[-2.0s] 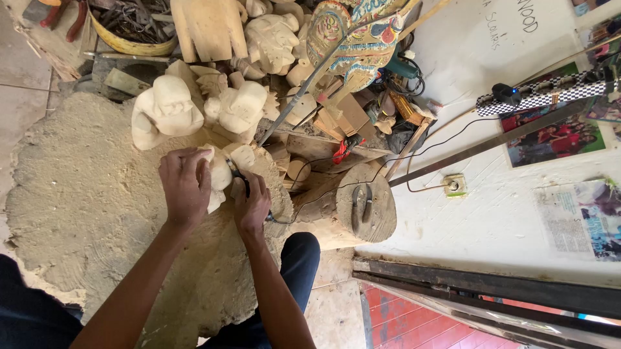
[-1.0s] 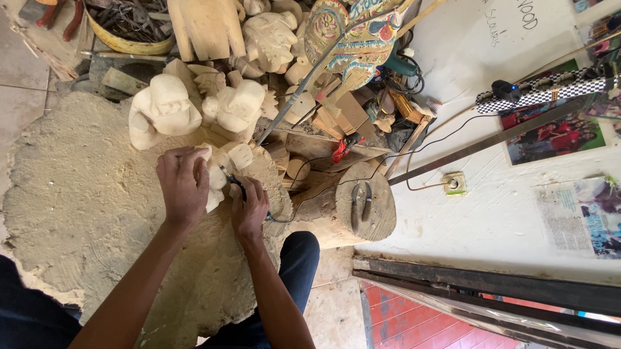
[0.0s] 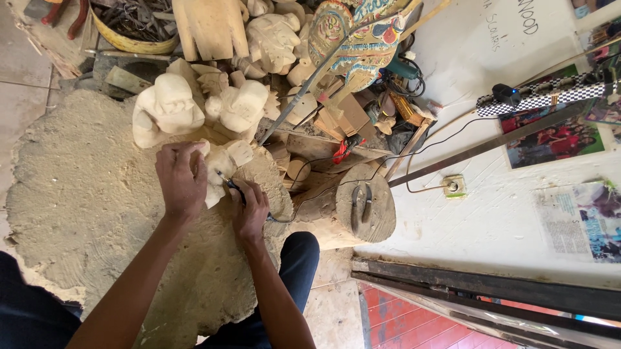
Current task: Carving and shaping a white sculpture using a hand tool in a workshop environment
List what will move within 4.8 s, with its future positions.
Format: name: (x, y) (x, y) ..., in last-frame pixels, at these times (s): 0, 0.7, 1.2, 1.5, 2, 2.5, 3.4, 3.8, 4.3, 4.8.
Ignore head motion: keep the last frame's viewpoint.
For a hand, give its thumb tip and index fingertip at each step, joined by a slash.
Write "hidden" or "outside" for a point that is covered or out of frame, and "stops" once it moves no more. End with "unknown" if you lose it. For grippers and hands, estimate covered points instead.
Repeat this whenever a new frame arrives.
corded rotary carving tool: (242, 195) (245, 193) (245, 188) (247, 187) (247, 191) (247, 191) (249, 191) (253, 198) (249, 205) (250, 204)
left hand: (200, 157)/(202, 145) (204, 169)/(195, 145) (229, 205)/(194, 145) (228, 209)/(195, 147) stops
right hand: (230, 188)/(234, 181) (234, 186)/(237, 179) (228, 181)/(232, 178) (228, 179)/(233, 180) (230, 180)/(229, 186) (228, 182)/(230, 186) (230, 184)/(232, 187) (237, 187)/(239, 193) stops

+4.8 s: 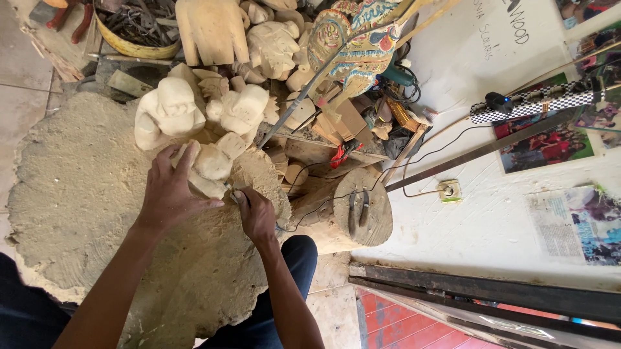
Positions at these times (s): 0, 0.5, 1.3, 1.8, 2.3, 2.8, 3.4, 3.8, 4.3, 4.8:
pale carved wooden figure with blocky head: (211, 165) (210, 163) (209, 167) (205, 159) (198, 154) stops
corded rotary carving tool: (248, 206) (257, 199) (264, 198) (269, 194) (247, 190) stops
left hand: (223, 209)/(193, 144) (226, 201)/(195, 143) (236, 168)/(205, 140) (225, 163)/(187, 124) (219, 155)/(175, 126) stops
right hand: (238, 191)/(236, 196) (254, 184)/(245, 191) (263, 184)/(254, 190) (265, 184)/(260, 182) (237, 183)/(238, 180) (232, 182)/(235, 177) stops

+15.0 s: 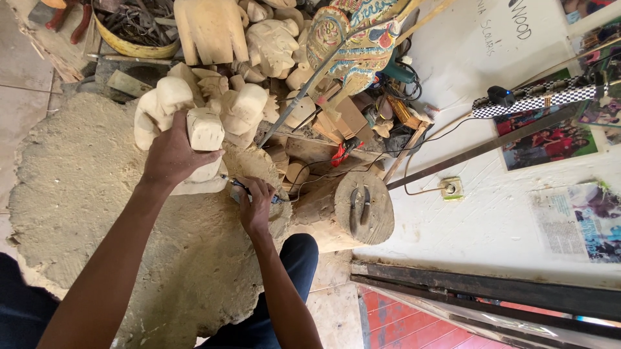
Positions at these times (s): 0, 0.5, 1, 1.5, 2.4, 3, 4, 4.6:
left hand: (223, 151)/(193, 119) (223, 150)/(193, 118) (223, 151)/(193, 118) (221, 152)/(194, 120) (223, 154)/(195, 119) (223, 154)/(195, 119) (221, 165)/(190, 130) (223, 163)/(188, 130)

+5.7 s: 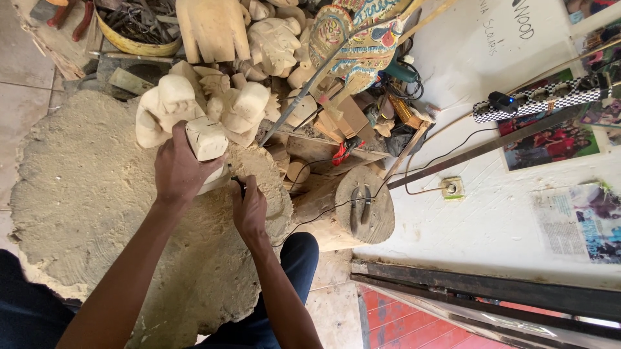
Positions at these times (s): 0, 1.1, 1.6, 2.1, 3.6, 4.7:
left hand: (223, 157)/(186, 125) (222, 154)/(183, 123) (222, 152)/(182, 120) (220, 149)/(180, 118) (226, 148)/(198, 115) (226, 147)/(197, 116)

